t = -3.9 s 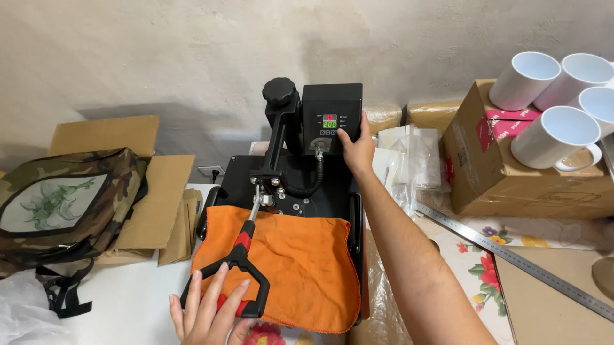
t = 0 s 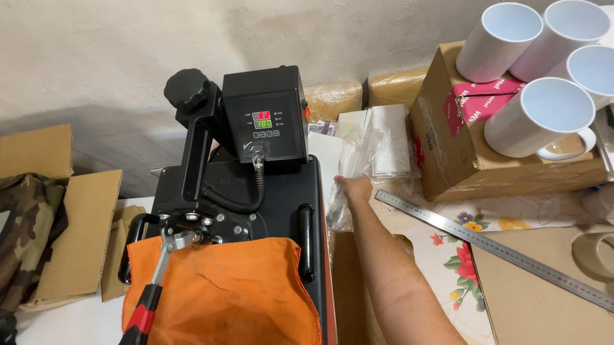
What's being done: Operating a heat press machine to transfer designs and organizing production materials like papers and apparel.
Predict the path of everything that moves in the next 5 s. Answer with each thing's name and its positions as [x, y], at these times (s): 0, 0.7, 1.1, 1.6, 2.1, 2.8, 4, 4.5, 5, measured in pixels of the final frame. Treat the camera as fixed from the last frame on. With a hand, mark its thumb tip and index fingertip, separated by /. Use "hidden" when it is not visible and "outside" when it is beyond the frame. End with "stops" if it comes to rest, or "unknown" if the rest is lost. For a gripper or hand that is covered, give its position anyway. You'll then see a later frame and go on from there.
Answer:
bundle of white papers and clear plastic bags: [343, 168] [433, 294] outside outside outside outside outside [428, 344] [434, 344]
orange cloth: [225, 295] [225, 295] [225, 295] [208, 327] outside outside stops
right hand: [332, 179]/[354, 178] [459, 313]/[475, 294] outside outside/[536, 344] outside/[537, 339] outside outside outside [429, 342]/[433, 293]

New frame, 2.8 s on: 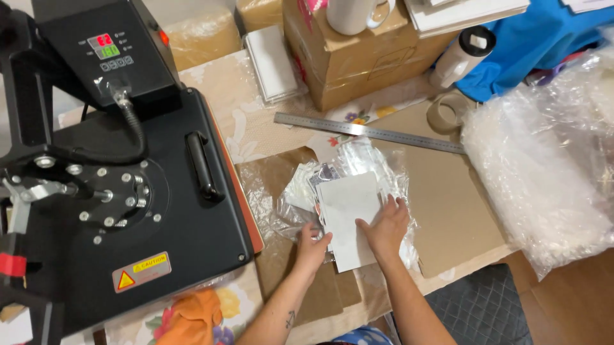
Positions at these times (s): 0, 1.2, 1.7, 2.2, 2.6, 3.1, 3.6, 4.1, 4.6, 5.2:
bundle of white papers and clear plastic bags: [350, 211] [346, 216] [342, 212] [345, 209] [346, 217] [351, 222] [355, 225] [351, 219] [368, 219] [358, 221]
left hand: [330, 233]/[310, 225] [321, 232]/[315, 233] [307, 226]/[311, 223] [317, 227]/[316, 219] [312, 228]/[316, 224] [309, 235]/[308, 232] [340, 243]/[324, 241] [333, 218]/[309, 231] [357, 210]/[326, 206] [341, 209]/[317, 212]
right hand: [359, 222]/[390, 196] [388, 201]/[415, 177] [366, 226]/[367, 207] [344, 211]/[336, 172] [350, 186]/[338, 183] [379, 180]/[378, 153] [387, 198]/[389, 186] [365, 197]/[380, 181] [391, 199]/[413, 187] [375, 216]/[379, 209]

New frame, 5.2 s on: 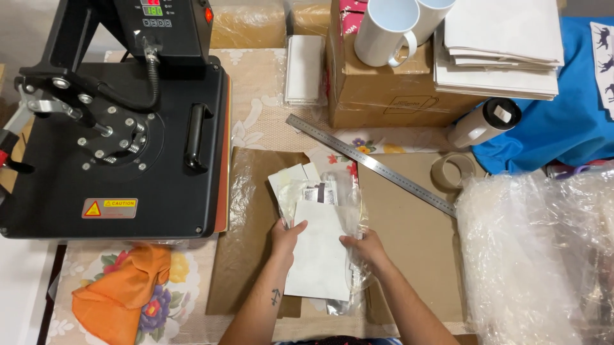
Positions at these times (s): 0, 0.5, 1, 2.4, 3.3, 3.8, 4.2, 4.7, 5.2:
bundle of white papers and clear plastic bags: [320, 240] [343, 247] [530, 261] [516, 232] stops
small scrap of clear tape and white paper: hidden hidden [304, 192] [304, 192] [304, 192] [304, 192] [304, 192] [300, 191] [374, 209]
left hand: [308, 222]/[287, 216] [326, 226]/[328, 226] [525, 249]/[494, 220] [520, 247]/[484, 222] [491, 223]/[456, 204] [530, 199]/[606, 186] [418, 267]/[412, 240] [265, 295]/[240, 270] [259, 295]/[228, 267]
right hand: [337, 241]/[345, 237] [356, 245]/[352, 230] [558, 258]/[557, 240] [608, 272]/[606, 268] [598, 262]/outside [550, 268]/[594, 224] [409, 235]/[398, 228] [303, 201]/[307, 180] [379, 212]/[379, 203]

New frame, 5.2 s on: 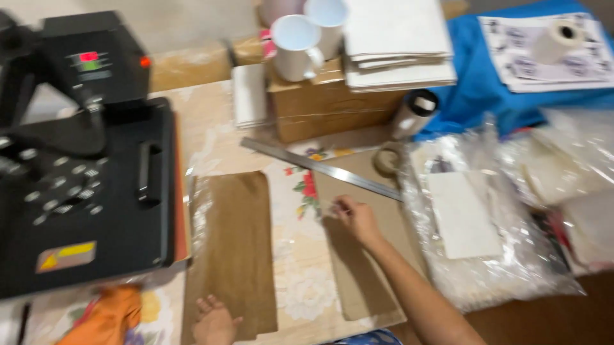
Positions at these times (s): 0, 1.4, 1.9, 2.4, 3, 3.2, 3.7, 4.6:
left hand: [243, 318]/[207, 295] outside outside outside outside outside outside outside
right hand: [337, 210]/[335, 201] [200, 230]/[197, 214] [154, 209]/[160, 193] outside/[24, 343] outside outside outside outside

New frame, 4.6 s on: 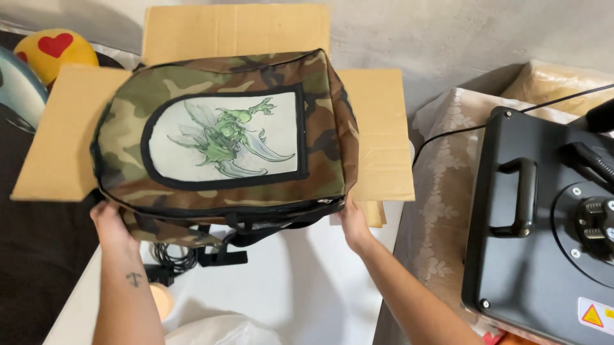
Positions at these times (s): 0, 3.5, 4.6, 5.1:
camouflage backpack with green print: [225, 144] [299, 277] stops
cardboard box with open flaps: [235, 125] [555, 209] stops
black heat press with red-grip lever: [556, 216] [556, 216] [584, 215] [609, 220]
left hand: [119, 197]/[106, 199] outside outside outside
right hand: [344, 192]/[333, 199] outside outside outside

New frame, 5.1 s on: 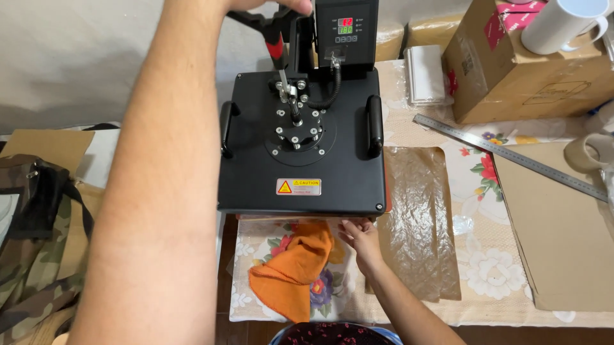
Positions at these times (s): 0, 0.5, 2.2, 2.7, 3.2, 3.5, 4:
colorful prints in clear plastic sleeves: [293, 218] [300, 230] [525, 233] [515, 230] stops
right hand: [344, 220]/[348, 220] [351, 238]/[354, 248] [503, 275]/[479, 276] [274, 243]/[268, 222] [324, 272]/[315, 254] [401, 216]/[403, 206] [366, 155]/[379, 132]

